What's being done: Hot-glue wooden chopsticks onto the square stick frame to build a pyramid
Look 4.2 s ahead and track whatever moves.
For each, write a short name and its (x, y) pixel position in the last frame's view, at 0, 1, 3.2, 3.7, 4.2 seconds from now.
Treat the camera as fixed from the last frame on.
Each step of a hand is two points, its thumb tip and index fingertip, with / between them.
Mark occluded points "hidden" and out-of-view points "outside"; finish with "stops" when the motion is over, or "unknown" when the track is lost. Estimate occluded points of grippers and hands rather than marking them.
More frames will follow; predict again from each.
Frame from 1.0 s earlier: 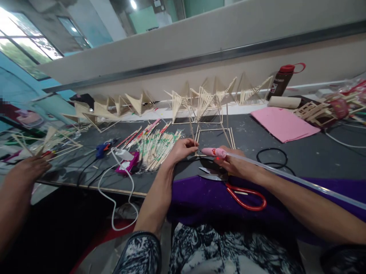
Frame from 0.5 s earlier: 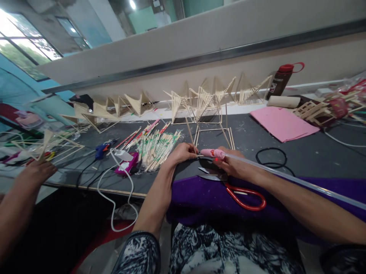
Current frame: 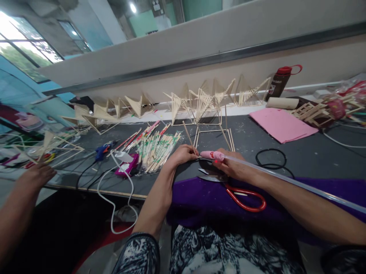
left hand: (199, 158)/(198, 158) (200, 151)/(197, 159) (182, 123)/(181, 132) (187, 131)/(187, 132) (187, 133)/(185, 130)

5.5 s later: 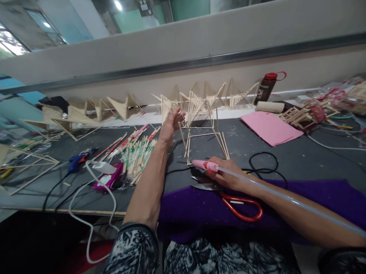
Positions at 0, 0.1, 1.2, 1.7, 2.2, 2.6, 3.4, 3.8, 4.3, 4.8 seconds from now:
pink hot glue gun: (208, 166) (209, 166) (255, 131) (251, 134) (253, 136) (252, 137) (241, 137) stops
wooden chopstick: (183, 139) (183, 139) (187, 140) (190, 138) (184, 141) (182, 140) (184, 139) (185, 141) (188, 141) (189, 140)
left hand: (171, 110)/(182, 108) (170, 110)/(177, 108) (189, 128)/(188, 124) (191, 128)/(190, 125) (174, 121)/(178, 123) (166, 123)/(164, 124) (186, 130)/(187, 125) (189, 130)/(188, 117) (190, 130)/(191, 118) (191, 130)/(188, 115)
right hand: (207, 172)/(203, 168) (208, 172)/(204, 168) (252, 130)/(249, 135) (251, 132)/(248, 138) (252, 137)/(255, 140) (254, 137)/(258, 137) (214, 112)/(212, 111) (209, 114)/(209, 118) (207, 115)/(209, 122) (210, 116)/(209, 121)

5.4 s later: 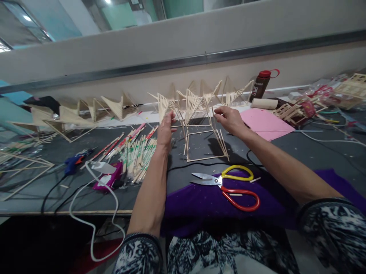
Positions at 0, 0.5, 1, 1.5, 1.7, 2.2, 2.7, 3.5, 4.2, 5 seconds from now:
pink hot glue gun: (238, 134) (238, 134) (238, 134) (238, 134) (238, 134) (238, 134) (238, 134) (260, 115) (241, 130) (227, 148)
wooden chopstick: hidden hidden (185, 145) (184, 148) (182, 145) (172, 135) (156, 119) (169, 128) (168, 129) (167, 131)
left hand: (167, 113)/(174, 111) (174, 112)/(185, 109) (180, 133)/(180, 133) (186, 142)/(185, 141) (184, 143)/(184, 142) (181, 141)/(180, 140) (161, 119)/(158, 120) (179, 132)/(180, 133) (177, 133)/(179, 131) (174, 130)/(177, 130)
right hand: (217, 116)/(213, 115) (220, 127)/(216, 128) (228, 129)/(225, 130) (228, 131)/(225, 131) (228, 130)/(225, 131) (234, 125)/(231, 127) (257, 121)/(256, 125) (262, 120)/(260, 121) (248, 141)/(238, 134) (229, 156)/(226, 158)

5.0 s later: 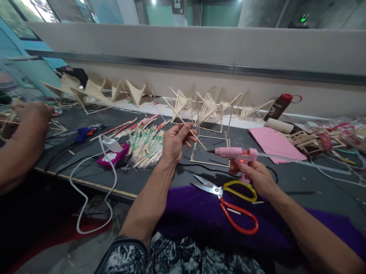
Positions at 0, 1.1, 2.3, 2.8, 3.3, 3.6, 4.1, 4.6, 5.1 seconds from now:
pink hot glue gun: (238, 155) (242, 154) (240, 154) (240, 153) (244, 148) (248, 142) (278, 142) (274, 145) (271, 146)
wooden chopstick: (185, 124) (187, 127) (186, 127) (187, 126) (185, 126) (182, 123) (183, 123) (185, 119) (207, 128)
left hand: (191, 125)/(192, 126) (193, 125)/(193, 128) (192, 125)/(192, 128) (193, 125)/(192, 128) (189, 123)/(189, 126) (187, 121)/(188, 124) (190, 124)/(190, 126) (196, 130)/(198, 130) (207, 144)/(210, 144)
right hand: (238, 165)/(232, 166) (240, 162)/(242, 174) (238, 162)/(240, 175) (238, 162)/(238, 172) (247, 157)/(238, 156) (250, 170)/(241, 152) (274, 153)/(270, 146) (277, 144)/(288, 151) (200, 151)/(198, 152)

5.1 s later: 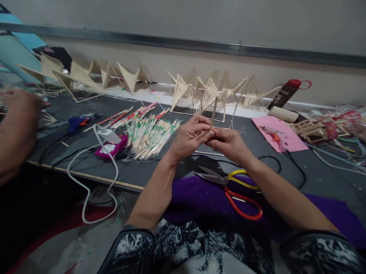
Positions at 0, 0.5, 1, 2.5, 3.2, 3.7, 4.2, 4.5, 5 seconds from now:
wooden chopstick: (201, 110) (201, 110) (192, 130) (192, 130) (193, 130) (193, 129) stops
wooden chopstick: (213, 116) (222, 125) (216, 131) (214, 134) stops
left hand: (214, 133)/(217, 133) (195, 137)/(194, 134) (197, 143)/(200, 140) (195, 145)/(198, 143) (195, 145)/(198, 143) (196, 144)/(198, 144) (196, 145)/(198, 145) (196, 150)/(195, 149) (192, 151)/(196, 150)
right hand: (205, 141)/(203, 142) (204, 140)/(207, 144) (200, 142)/(204, 146) stops

